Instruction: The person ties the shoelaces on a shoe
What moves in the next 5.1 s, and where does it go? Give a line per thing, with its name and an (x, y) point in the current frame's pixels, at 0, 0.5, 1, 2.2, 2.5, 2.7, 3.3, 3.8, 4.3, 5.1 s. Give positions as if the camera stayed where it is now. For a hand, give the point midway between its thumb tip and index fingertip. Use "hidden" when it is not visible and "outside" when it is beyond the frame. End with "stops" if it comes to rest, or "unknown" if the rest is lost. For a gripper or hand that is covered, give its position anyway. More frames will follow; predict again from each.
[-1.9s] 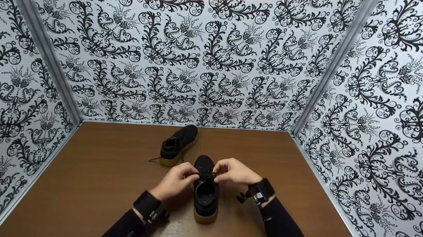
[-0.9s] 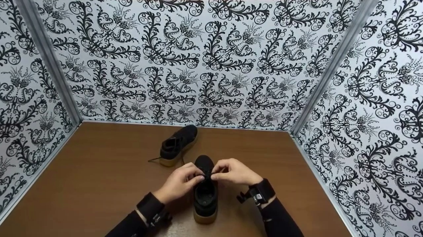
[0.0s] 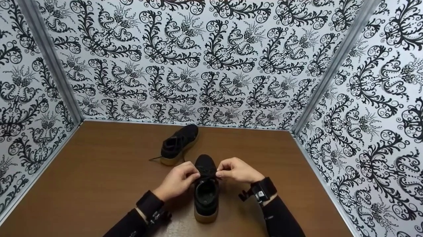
right hand: (218, 178) (217, 182) (224, 183) (220, 179) (218, 174) (217, 177) (221, 181) (221, 180) (221, 181) (228, 178)

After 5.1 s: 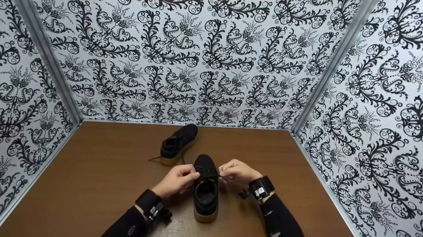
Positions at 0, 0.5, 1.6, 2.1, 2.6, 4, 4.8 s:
right hand: (228, 178) (225, 180) (230, 178) (225, 174) (218, 179) (215, 188) (218, 190)

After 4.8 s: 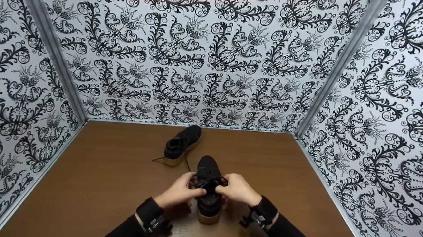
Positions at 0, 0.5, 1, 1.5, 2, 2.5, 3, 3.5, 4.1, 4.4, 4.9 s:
black sneaker with tan sole: (209, 189) (217, 183) (235, 171) (252, 166) (266, 164) (275, 163) (282, 163) (288, 164) stops
left hand: (203, 184) (211, 178) (231, 168) (251, 176) (270, 182) (281, 186) (287, 187) (283, 186) (272, 182) (263, 173) (238, 162)
right hand: (221, 191) (229, 183) (247, 169) (266, 165) (281, 164) (291, 165) (297, 164) (304, 166) (304, 149) (290, 145) (265, 144)

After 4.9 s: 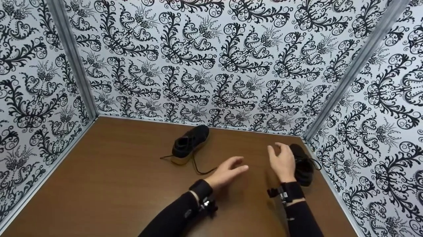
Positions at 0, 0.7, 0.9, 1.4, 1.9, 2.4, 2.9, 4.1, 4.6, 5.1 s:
black sneaker with tan sole: (190, 144) (190, 144) (190, 144) (190, 144) (190, 144) (190, 144) (192, 147) (205, 163) (209, 175) (209, 178)
left hand: (246, 164) (211, 146) (203, 143) (181, 135) (176, 138) (180, 141) (186, 144) (201, 166) (204, 178) (204, 182)
right hand: (274, 146) (246, 146) (237, 146) (218, 145) (206, 146) (199, 147) (197, 147) (218, 169) (223, 182) (221, 186)

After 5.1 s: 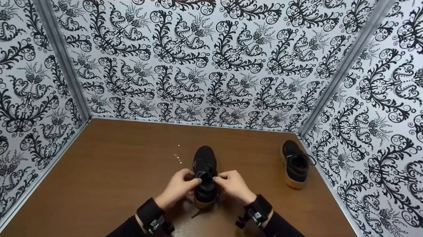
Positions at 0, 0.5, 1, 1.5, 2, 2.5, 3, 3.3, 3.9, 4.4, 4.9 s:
left hand: (201, 181) (201, 181) (204, 172) (210, 174) (202, 163) (178, 151) (175, 154) (183, 159) (192, 167) (197, 169) (197, 167)
right hand: (218, 184) (217, 185) (221, 174) (219, 174) (214, 168) (217, 164) (231, 158) (239, 158) (235, 161) (219, 166) (216, 164)

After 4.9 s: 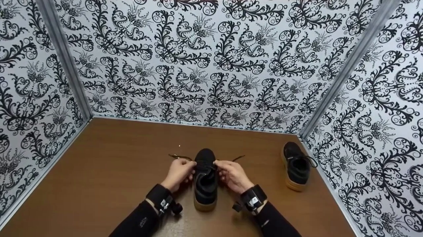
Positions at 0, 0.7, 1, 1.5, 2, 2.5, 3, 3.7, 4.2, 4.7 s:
left hand: (197, 168) (193, 151) (192, 149) (194, 139) (201, 137) (203, 134) (207, 131) (217, 129) (221, 132) (221, 132)
right hand: (216, 165) (225, 157) (229, 153) (231, 144) (229, 136) (228, 133) (225, 127) (221, 121) stops

